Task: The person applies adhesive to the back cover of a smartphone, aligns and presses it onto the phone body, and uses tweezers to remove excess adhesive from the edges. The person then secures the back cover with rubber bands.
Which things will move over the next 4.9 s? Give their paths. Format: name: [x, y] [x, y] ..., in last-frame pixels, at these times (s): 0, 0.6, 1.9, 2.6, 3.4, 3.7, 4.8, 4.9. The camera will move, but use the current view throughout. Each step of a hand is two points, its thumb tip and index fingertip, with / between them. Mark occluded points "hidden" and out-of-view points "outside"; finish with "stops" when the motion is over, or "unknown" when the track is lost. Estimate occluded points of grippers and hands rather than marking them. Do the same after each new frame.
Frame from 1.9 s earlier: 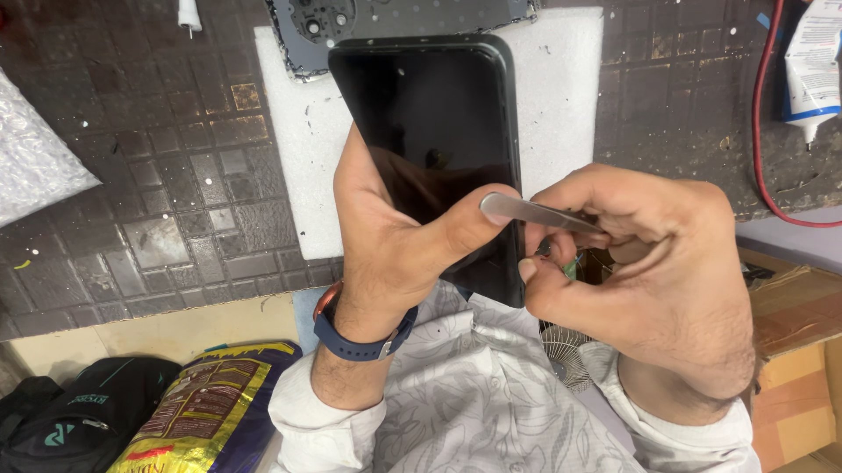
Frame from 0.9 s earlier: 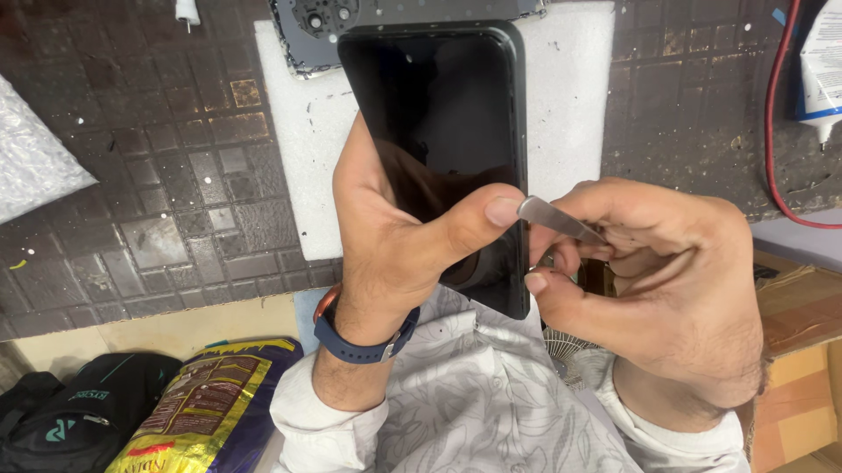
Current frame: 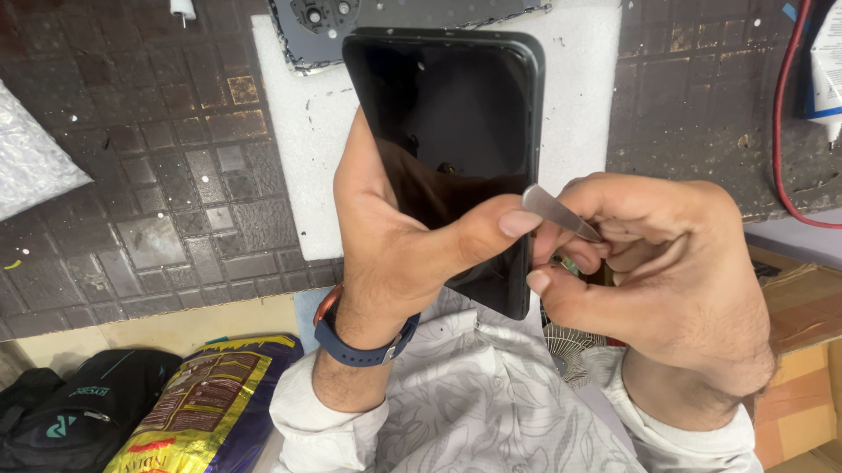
smartphone body without back cover: [458, 151] [460, 160] [404, 180] [380, 224] [384, 226] [390, 225] stops
metal tweezers: [568, 219] [571, 216] [458, 299] [577, 281] [569, 291] [568, 304] stops
left hand: [526, 211]/[464, 107] [526, 228]/[468, 114] [464, 283]/[448, 80] [331, 303]/[471, 94] [346, 305]/[472, 99] [353, 298]/[477, 92] [367, 290]/[474, 92] [368, 290]/[472, 97]
right hand: [544, 282]/[539, 248] [539, 288]/[540, 255] [474, 313]/[493, 279] [489, 295]/[499, 282] [463, 301]/[481, 286] [457, 295]/[479, 277] [465, 299]/[497, 284] [465, 297]/[499, 283]

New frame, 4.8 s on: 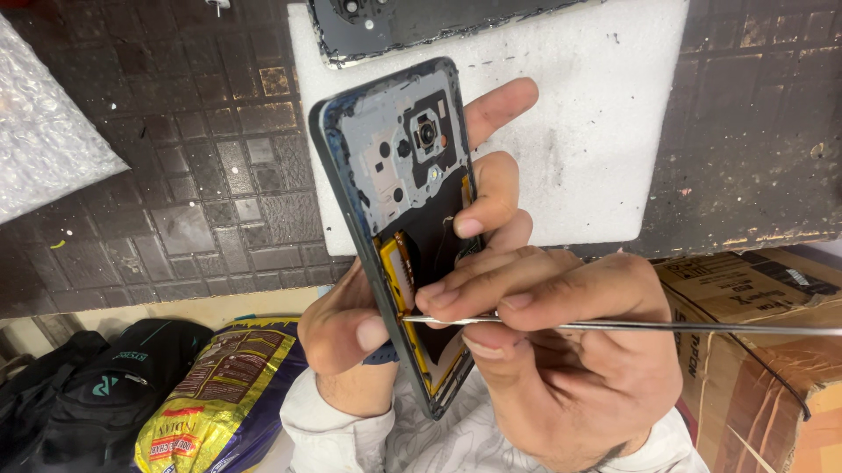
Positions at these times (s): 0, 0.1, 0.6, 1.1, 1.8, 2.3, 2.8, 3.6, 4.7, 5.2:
smartphone body without back cover: [414, 230] [419, 230] [413, 231] [434, 227] [417, 228] stops
metal tweezers: [612, 326] [612, 328] [629, 320] [592, 297] [482, 435] [612, 333] [616, 296] [622, 296] [617, 302] [639, 291]
left hand: [388, 315]/[514, 87] [390, 316]/[512, 93] [387, 316]/[514, 82] [430, 340]/[510, 89] [409, 330]/[492, 73] [389, 320]/[503, 76] [403, 323]/[504, 82] [414, 318]/[500, 83] [423, 314]/[494, 78] [419, 326]/[494, 74]
right hand: [492, 316]/[528, 302] [492, 315]/[530, 301] [542, 318]/[571, 282] [452, 329]/[490, 278] [447, 332]/[442, 277] [523, 330]/[530, 310] [521, 306]/[521, 289] [528, 309]/[534, 286] [509, 311]/[523, 286] [582, 297]/[561, 285]

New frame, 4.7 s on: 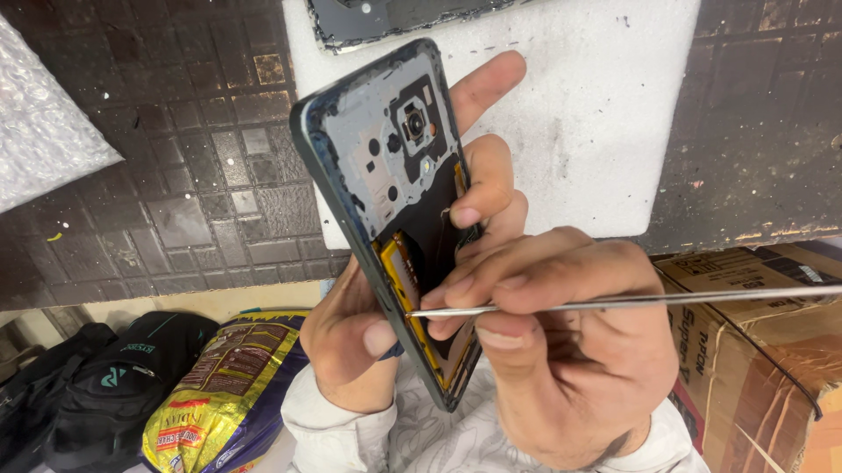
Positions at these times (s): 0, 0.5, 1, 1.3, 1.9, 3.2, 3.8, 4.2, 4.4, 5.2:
smartphone body without back cover: [408, 223] [411, 225] [398, 263] [461, 326] [558, 363] [501, 48] [492, 46] [486, 54] [488, 54] [483, 65]
metal tweezers: [618, 302] [641, 292] [711, 97] [636, 53] [632, 173] outside [707, 73] [703, 74] [713, 71] [710, 24]
left hand: [408, 318]/[492, 70] [405, 331]/[492, 66] [335, 341]/[540, 108] [360, 315]/[588, 163] [436, 288]/[674, 288] [521, 66]/outside [514, 79]/outside [509, 80]/outside [512, 80]/outside [515, 99]/outside
right hand: [506, 311]/[522, 285] [582, 297]/[561, 285] [566, 178]/[594, 101] [633, 233]/[530, 119] [632, 279]/[592, 254] [736, 138]/[715, 130] [613, 88]/[651, 63] [600, 90]/[641, 65] [592, 88]/[639, 61] [578, 67]/[607, 43]

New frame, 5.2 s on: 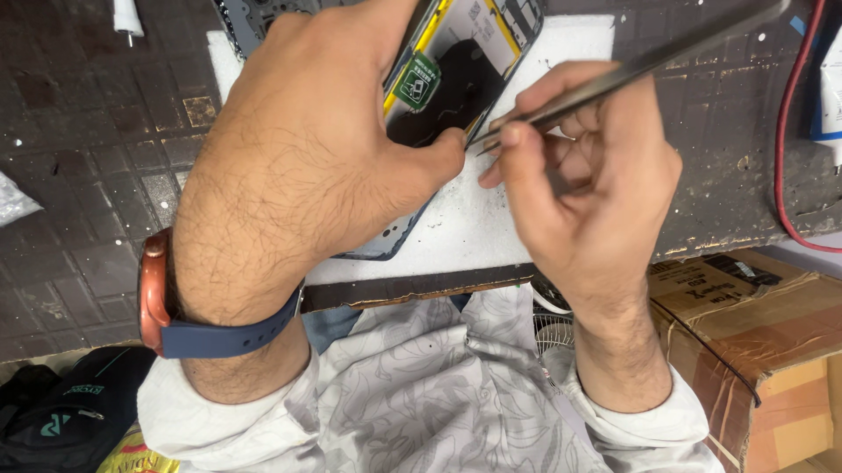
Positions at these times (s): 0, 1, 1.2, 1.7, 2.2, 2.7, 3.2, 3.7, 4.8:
smartphone body without back cover: [432, 105] [425, 111] [423, 113] [421, 114] stops
metal tweezers: [625, 72] [607, 77] [623, 86] [622, 87] [595, 81] [594, 88] stops
left hand: [463, 136]/[450, 33] [456, 144]/[438, 17] [453, 145]/[434, 24] [452, 146]/[433, 27] [454, 148]/[436, 28] [451, 152]/[432, 35] [452, 153]/[428, 31] [451, 153]/[432, 34] [449, 153]/[412, 38]
right hand: [518, 106]/[541, 86] [506, 126]/[522, 110] [517, 123]/[538, 97] [519, 122]/[540, 97] [514, 119]/[532, 99] [502, 123]/[518, 105] [515, 119]/[534, 103] [498, 121]/[516, 115] [503, 126]/[516, 112]

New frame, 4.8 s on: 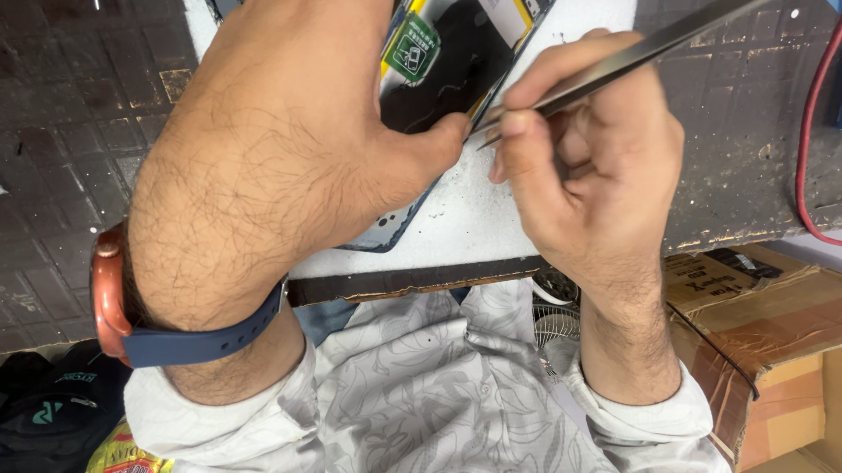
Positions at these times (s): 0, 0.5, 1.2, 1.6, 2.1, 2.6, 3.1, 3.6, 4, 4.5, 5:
smartphone body without back cover: [428, 89] [425, 92] [444, 112] [454, 120] [500, 201] [529, 147] [549, 187] [521, 97] [485, 95] [481, 107] [482, 94]
metal tweezers: [621, 62] [617, 66] [740, 99] [675, 12] [703, 15] [703, 15] [703, 15] [703, 15] [703, 15] [807, 151] [665, 188]
left hand: [459, 129]/outside [455, 133]/[423, 6] [468, 150]/[463, 20] [498, 117]/outside [551, 162]/[572, 107] [499, 224]/[503, 71] [509, 266]/[439, 53] [465, 132]/[432, 48] [433, 131]/[398, 67] [435, 139]/[416, 89] [433, 128]/[409, 78]
right hand: [517, 101]/[531, 86] [515, 102]/[528, 87] [704, 99]/[715, 63] [666, 88]/[688, 0] [539, 204]/[599, 199] [585, 154]/[617, 154] [576, 231]/[594, 266] [595, 182]/[670, 167] [683, 68]/[723, 32] [810, 157]/[807, 138] [646, 219]/[644, 209]

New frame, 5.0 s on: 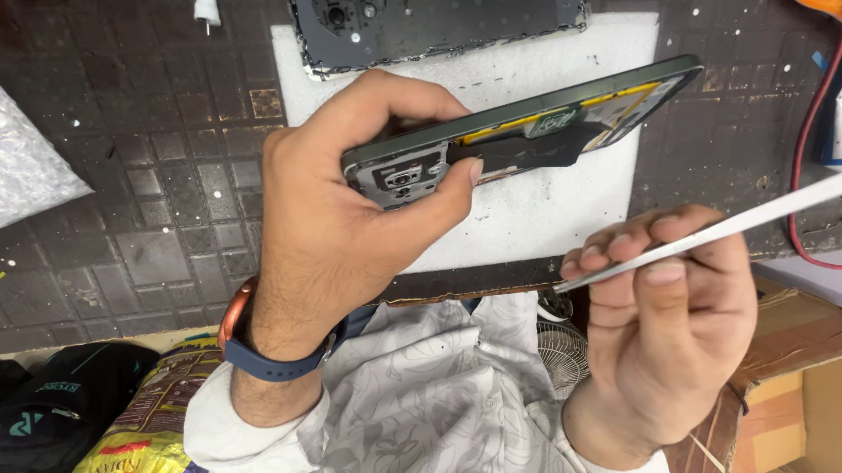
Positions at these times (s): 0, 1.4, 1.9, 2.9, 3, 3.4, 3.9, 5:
smartphone body without back cover: [520, 135] [520, 140] [521, 134] [467, 115] [471, 116] [480, 123] [478, 135] [459, 127]
metal tweezers: [704, 236] [625, 206] [625, 211] [649, 225] [661, 239] [695, 269] [650, 249] [628, 269]
left hand: [471, 163]/[454, 118] [474, 164]/[452, 125] [474, 159]/[447, 122] [434, 99]/[415, 77] [438, 97]/[429, 71] [438, 104]/[425, 81] [440, 163]/[358, 84] [429, 115]/[403, 95]
right hand: [660, 250]/[657, 240] [558, 178]/[584, 175] [556, 189]/[587, 187] [619, 167]/[623, 154] [617, 161]/[621, 152] [616, 166]/[622, 145] [581, 161]/[583, 158] [674, 195]/[647, 180]

